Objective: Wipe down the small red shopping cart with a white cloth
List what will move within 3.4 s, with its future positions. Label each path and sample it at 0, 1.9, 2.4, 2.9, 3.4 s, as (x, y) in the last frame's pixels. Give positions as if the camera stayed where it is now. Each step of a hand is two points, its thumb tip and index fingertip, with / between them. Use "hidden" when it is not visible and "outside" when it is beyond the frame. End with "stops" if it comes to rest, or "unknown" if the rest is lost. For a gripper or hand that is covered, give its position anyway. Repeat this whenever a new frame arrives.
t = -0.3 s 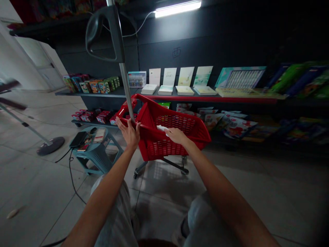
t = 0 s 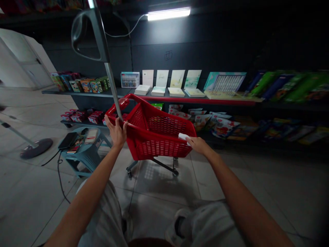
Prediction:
white cloth: (184, 138) (170, 138) (159, 140) (176, 137) (199, 123)
left hand: (127, 123)/(121, 118) (139, 132)/(137, 122) (145, 136)/(144, 136) (140, 131)/(140, 127) (146, 130)/(145, 127)
right hand: (185, 138)/(183, 140) (171, 136)/(169, 139) (167, 145)/(159, 139) (183, 142)/(176, 136) (204, 129)/(203, 125)

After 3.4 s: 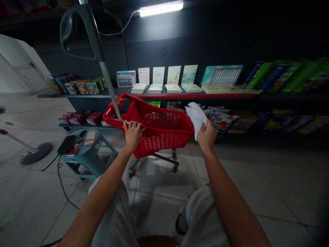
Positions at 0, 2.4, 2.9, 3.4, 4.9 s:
white cloth: (196, 119) (170, 142) (157, 143) (144, 144) (174, 136)
left hand: (143, 129)/(142, 127) (149, 127)/(149, 124) (148, 127)/(148, 125) (148, 127)/(148, 125) (141, 126)/(142, 123)
right hand: (202, 125)/(200, 121) (168, 137)/(168, 137) unknown

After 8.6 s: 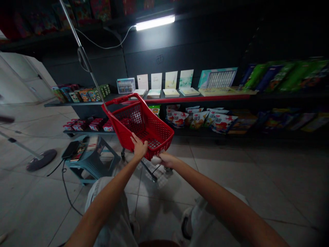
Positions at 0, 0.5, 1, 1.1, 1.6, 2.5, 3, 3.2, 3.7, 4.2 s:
small red shopping cart: (140, 130) (141, 131) (144, 133) (145, 132) (148, 133) (154, 133) stops
white cloth: (156, 160) (176, 128) (153, 149) (153, 150) (147, 151) (159, 153) (158, 150) (148, 151) (152, 143) (160, 140)
left hand: (146, 142)/(133, 134) (148, 143)/(134, 135) (145, 145)/(133, 135) (145, 145)/(133, 135) (141, 145)/(134, 133) (141, 141)/(139, 132) (140, 140)/(139, 131) (140, 139)/(138, 131) (142, 139)/(140, 132) (152, 143)/(155, 133)
right hand: (153, 156)/(153, 155) (174, 139)/(171, 132) (157, 153)/(149, 151) (159, 151)/(153, 151) (148, 151)/(147, 153) (156, 151)/(151, 152) (160, 151)/(155, 152) (151, 152)/(143, 150) (156, 139)/(150, 135) (162, 132)/(158, 131)

